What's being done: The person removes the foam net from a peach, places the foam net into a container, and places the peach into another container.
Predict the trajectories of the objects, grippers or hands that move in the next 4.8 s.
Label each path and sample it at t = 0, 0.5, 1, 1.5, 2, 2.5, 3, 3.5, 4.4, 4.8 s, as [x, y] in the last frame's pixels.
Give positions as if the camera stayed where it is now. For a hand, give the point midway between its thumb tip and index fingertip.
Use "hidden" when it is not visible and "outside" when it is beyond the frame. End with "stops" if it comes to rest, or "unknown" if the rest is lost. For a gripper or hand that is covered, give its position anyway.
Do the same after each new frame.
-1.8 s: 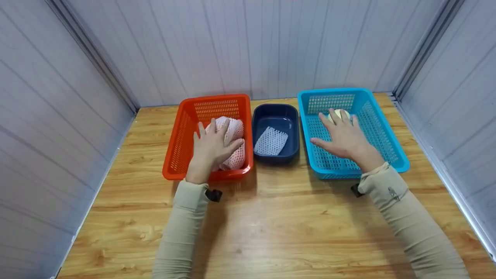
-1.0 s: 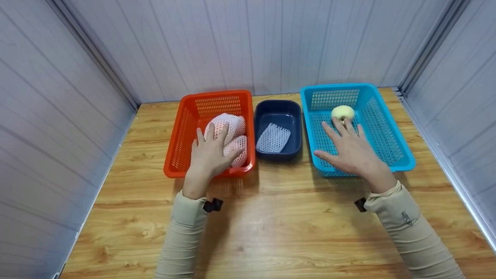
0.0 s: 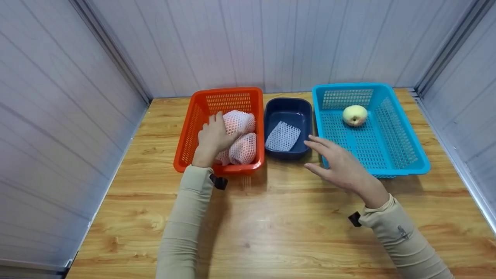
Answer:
orange-pink peach: [232, 123] [232, 123] [232, 123] [234, 122] [233, 123] [236, 118] [251, 118] [259, 130] [292, 175] [289, 176]
white foam net: [236, 122] [236, 122] [236, 122] [237, 122] [235, 123] [240, 117] [256, 117] [266, 129] [298, 175] [294, 177]
left hand: [229, 121] [233, 122] [232, 123] [232, 125] [229, 125] [233, 119] [245, 119] [258, 129] [289, 174] [285, 175]
right hand: [302, 153] [295, 162] [265, 167] [255, 166] [256, 166] [255, 167] [256, 168] [276, 173] [314, 175] [314, 179]

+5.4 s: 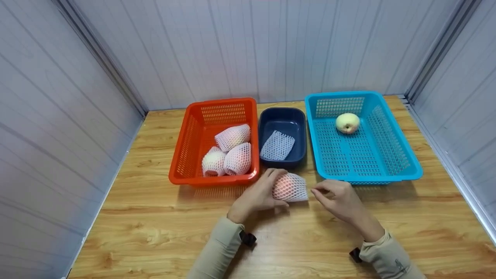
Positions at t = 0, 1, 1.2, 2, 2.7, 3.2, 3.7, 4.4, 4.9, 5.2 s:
left hand: [285, 187] [278, 186] [271, 186] [280, 187] [282, 188] [283, 188] [285, 187] [286, 185] [285, 182] [278, 170]
right hand: [310, 190] [309, 193] [309, 194] [308, 195] [307, 196] [309, 195] [312, 191] [302, 187] stops

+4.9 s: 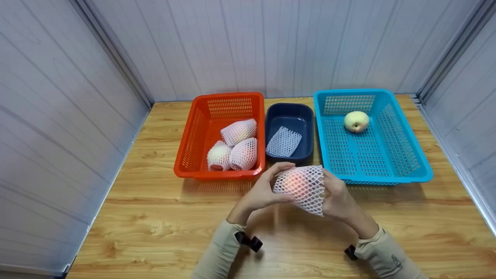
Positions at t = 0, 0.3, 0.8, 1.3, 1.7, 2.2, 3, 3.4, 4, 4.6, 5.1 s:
orange-pink peach: [296, 184] [299, 185] [301, 188] [304, 189] [309, 191] [320, 191] [334, 192] [340, 192] [350, 186] [355, 176] [352, 170]
white foam net: [301, 188] [304, 189] [306, 192] [308, 192] [308, 193] [304, 192] [298, 190] [299, 188] [296, 173] [290, 141] [286, 124]
left hand: [291, 179] [284, 167] [289, 172] [289, 175] [286, 177] [281, 175] [276, 175] [274, 175] [272, 165] [270, 140] [276, 130]
right hand: [303, 187] [306, 188] [307, 191] [313, 194] [316, 195] [323, 194] [337, 195] [344, 196] [353, 190] [358, 180] [354, 175]

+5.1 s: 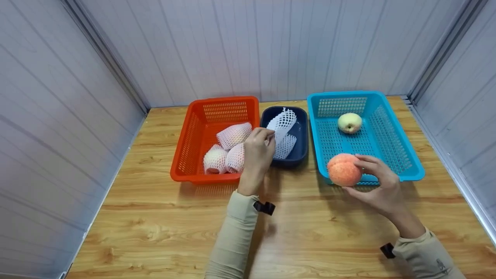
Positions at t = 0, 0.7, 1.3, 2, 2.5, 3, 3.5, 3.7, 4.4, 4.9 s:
orange-pink peach: [345, 170] [349, 167] [350, 168] [349, 169] [347, 169] [349, 164] [353, 152] [354, 142] [337, 113] [330, 111]
white foam net: [281, 126] [289, 134] [283, 142] stops
left hand: [271, 132] [283, 137] [288, 150] [293, 158] [293, 158] [294, 154] [299, 154] [305, 158] [328, 176] [325, 177]
right hand: [347, 174] [351, 172] [351, 172] [351, 173] [350, 173] [351, 167] [356, 154] [356, 142] [336, 110] [326, 108]

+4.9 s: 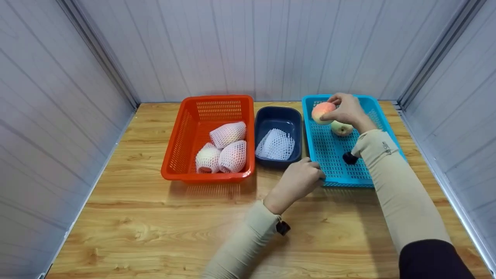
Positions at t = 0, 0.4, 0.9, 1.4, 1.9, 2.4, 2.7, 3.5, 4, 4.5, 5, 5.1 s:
orange-pink peach: [325, 113] [321, 117] [320, 122] stops
left hand: [319, 179] [318, 178] [316, 177] [316, 177] [315, 177] [316, 177] [315, 178] [318, 178] [319, 182] [292, 166] [245, 140] [239, 139]
right hand: [321, 110] [318, 113] [316, 119] [316, 121] [314, 122] [314, 120] [314, 119] [314, 141] [312, 150] [309, 165] [293, 180] [285, 182]

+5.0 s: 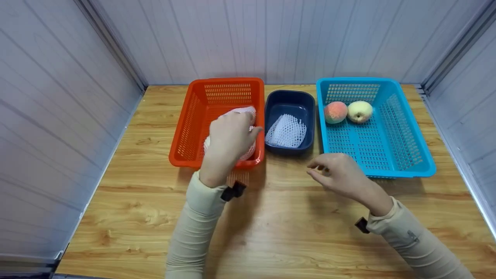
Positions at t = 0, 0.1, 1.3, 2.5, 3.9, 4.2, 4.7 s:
pale peach wrapped in foam net: [241, 117] [241, 117] [241, 117] [243, 118] [251, 109] [260, 113] [276, 122]
left hand: [254, 127] [249, 126] [233, 108] [246, 119] [246, 109] [254, 114] [266, 122]
right hand: [304, 170] [295, 172] [252, 162] [251, 163] [250, 163] [260, 167] [290, 176]

